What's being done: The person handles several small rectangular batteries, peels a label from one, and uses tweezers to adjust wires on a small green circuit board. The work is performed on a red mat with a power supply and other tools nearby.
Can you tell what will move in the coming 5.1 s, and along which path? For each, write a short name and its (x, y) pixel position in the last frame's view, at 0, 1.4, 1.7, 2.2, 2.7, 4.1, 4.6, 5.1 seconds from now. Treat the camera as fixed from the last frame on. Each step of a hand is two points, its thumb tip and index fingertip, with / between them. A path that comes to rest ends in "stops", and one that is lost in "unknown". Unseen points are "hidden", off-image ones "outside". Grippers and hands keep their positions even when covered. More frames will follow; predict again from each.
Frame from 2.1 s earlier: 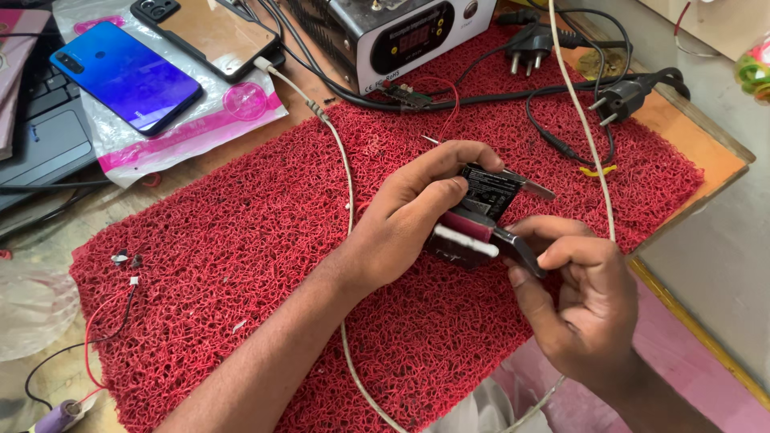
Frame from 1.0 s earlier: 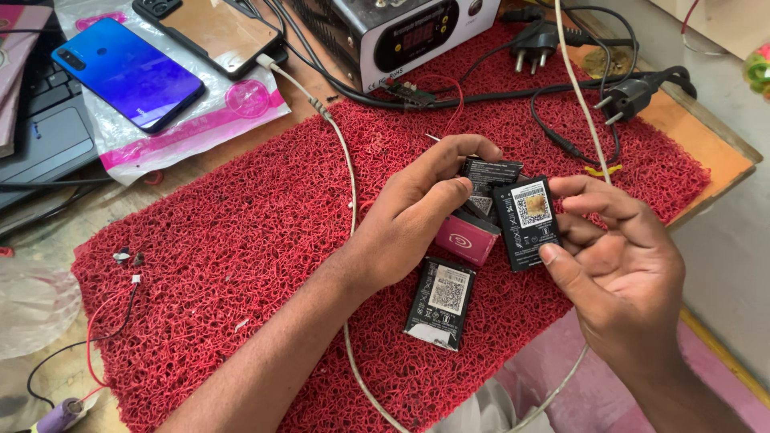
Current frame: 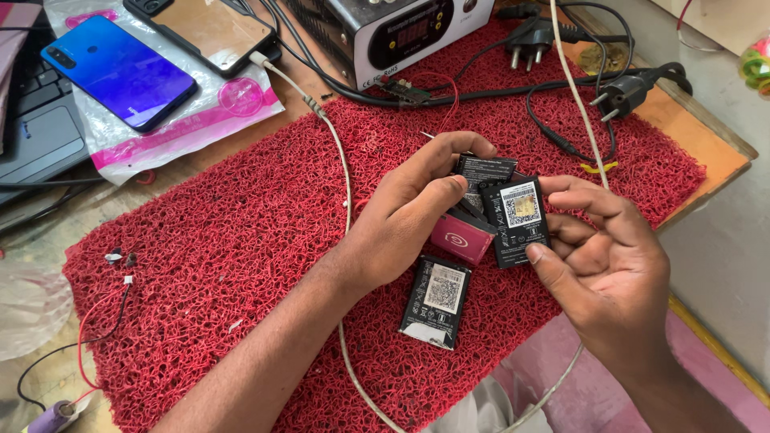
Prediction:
black battery with QR label and white end strip: (436, 302) (436, 302) (436, 302) (436, 304) (499, 287) (517, 233) stops
left hand: (459, 178)/(486, 147) (472, 186)/(496, 156) (479, 177)/(493, 161) (485, 186)/(498, 158) (485, 181)/(497, 154) (480, 179)/(493, 151) stops
right hand: (536, 250)/(558, 197) (516, 244)/(534, 190) (511, 282)/(551, 219) (434, 352)/(445, 286) (552, 247)/(524, 256) (540, 247)/(551, 187) stops

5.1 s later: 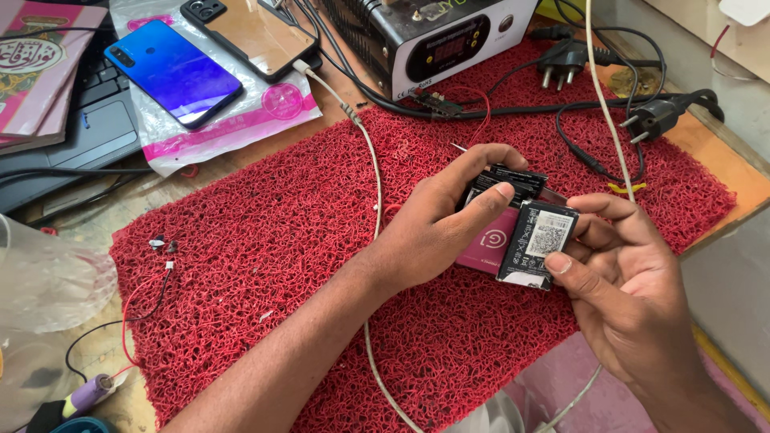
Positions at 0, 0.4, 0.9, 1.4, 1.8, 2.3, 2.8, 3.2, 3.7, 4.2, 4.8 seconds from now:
black battery with QR label and white end strip: (538, 245) (536, 247) (535, 248) (532, 252) (531, 256) (531, 257) (531, 259) (529, 261) stops
right hand: (559, 260)/(574, 201) (560, 263)/(573, 205) (558, 264)/(571, 207) (556, 267)/(570, 209) (557, 264)/(567, 216) (555, 266)/(568, 216) (557, 264)/(566, 217) (556, 267)/(566, 219) (553, 267)/(563, 220) stops

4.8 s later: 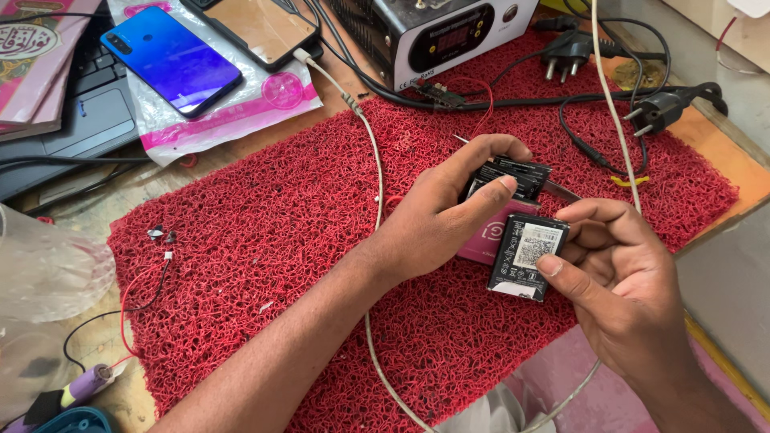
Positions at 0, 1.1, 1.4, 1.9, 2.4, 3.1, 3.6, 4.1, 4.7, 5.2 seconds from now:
black battery with QR label and white end strip: (528, 256) (525, 255) (520, 258) (512, 267) (515, 257) (512, 265) (521, 268) (520, 270) stops
left hand: (512, 183)/(525, 154) (509, 182)/(525, 154) (510, 185)/(523, 155) (510, 183)/(523, 153) (510, 186)/(527, 152) (514, 216)/(534, 156) (506, 177)/(529, 158) (498, 169)/(531, 156) (499, 169)/(532, 158) (501, 180)/(530, 155)
right hand: (552, 262)/(562, 215) (544, 266)/(570, 227) (536, 272)/(562, 231) (539, 290)/(552, 250) (536, 277)/(579, 195) (516, 284)/(529, 232) (520, 287)/(534, 249) (518, 292)/(535, 254) (517, 291)/(528, 250) (516, 293)/(526, 255)

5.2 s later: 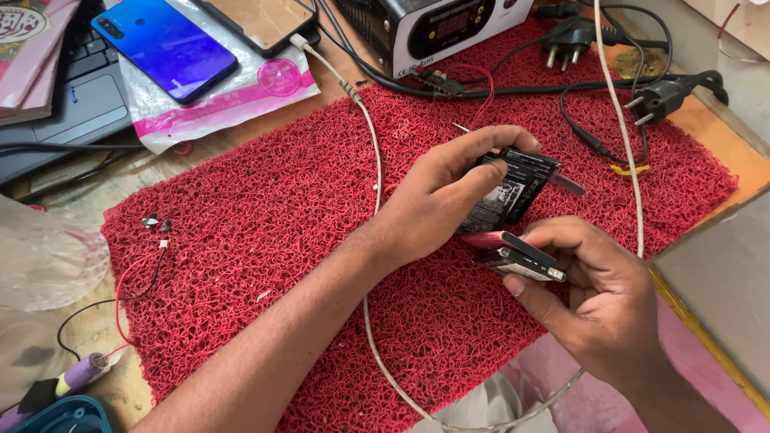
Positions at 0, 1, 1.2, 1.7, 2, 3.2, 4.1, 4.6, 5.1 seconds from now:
black battery with QR label and white end strip: (520, 263) (522, 271) (524, 269) (522, 267) (522, 267) (519, 270) (515, 277) stops
left hand: (501, 168)/(530, 143) (498, 172)/(531, 140) (497, 194)/(530, 142) (497, 213)/(538, 146) (498, 214)/(538, 144) (500, 155)/(529, 138) stops
right hand: (515, 283)/(525, 244) (510, 289)/(520, 252) (511, 283)/(521, 251) (509, 283)/(513, 243) (510, 282)/(512, 241) (506, 283)/(511, 242) (504, 284)/(510, 246) (500, 285)/(505, 250) (501, 282)/(507, 243)

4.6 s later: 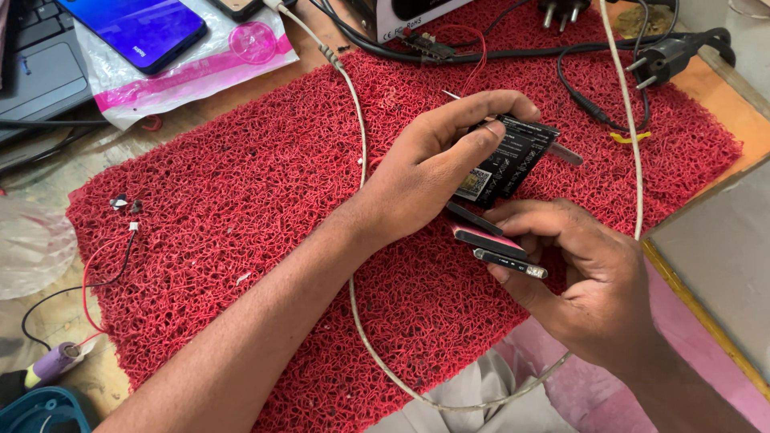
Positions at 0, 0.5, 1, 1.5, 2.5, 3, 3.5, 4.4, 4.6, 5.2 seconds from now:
stack of black and pink phone batteries: (505, 160) (506, 160) (504, 161) (504, 161) (505, 162) (502, 161) (503, 163) (501, 165) (494, 176) (490, 180)
black battery with QR label and white end strip: (509, 263) (510, 262) (508, 262) (507, 263) (498, 280) (497, 279) (496, 277) (500, 269) (498, 274) (492, 279)
left hand: (499, 132)/(529, 109) (499, 132)/(532, 110) (497, 127)/(530, 108) (497, 129)/(530, 111) (495, 134)/(527, 119) (487, 153)/(528, 112) (479, 173)/(528, 111) (478, 196)/(526, 120) (496, 178)/(526, 118) (508, 171)/(525, 114)
right hand: (497, 268)/(503, 232) (498, 266)/(504, 224) (496, 265)/(502, 228) (496, 267)/(501, 230) (487, 277)/(497, 234) (488, 279)/(497, 234) (483, 279)/(516, 200) (490, 273)/(519, 201) (486, 274)/(507, 222) (479, 274)/(499, 221)

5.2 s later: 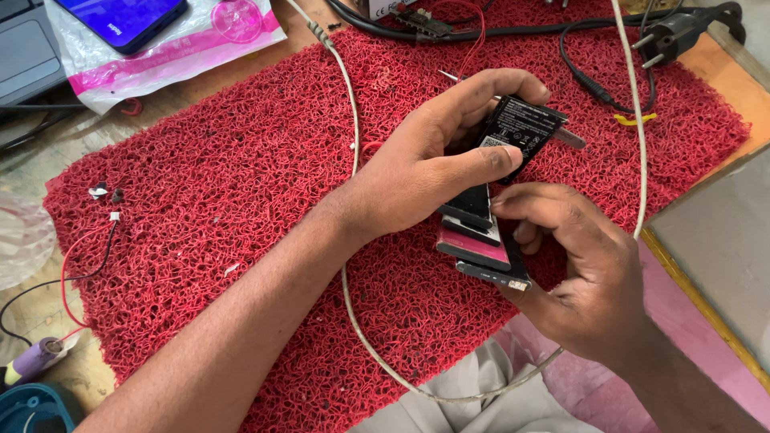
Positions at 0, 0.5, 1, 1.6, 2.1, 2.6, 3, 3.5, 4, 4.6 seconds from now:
stack of black and pink phone batteries: (493, 168) (489, 173) (486, 174) stops
black battery with QR label and white end strip: (494, 273) (482, 289) stops
left hand: (514, 158)/(533, 97) (511, 161)/(529, 92) (512, 159)/(530, 91) (512, 158)/(529, 90) (513, 157)/(528, 87) (507, 162)/(525, 91) (511, 160)/(527, 88) (503, 162)/(520, 90) stops

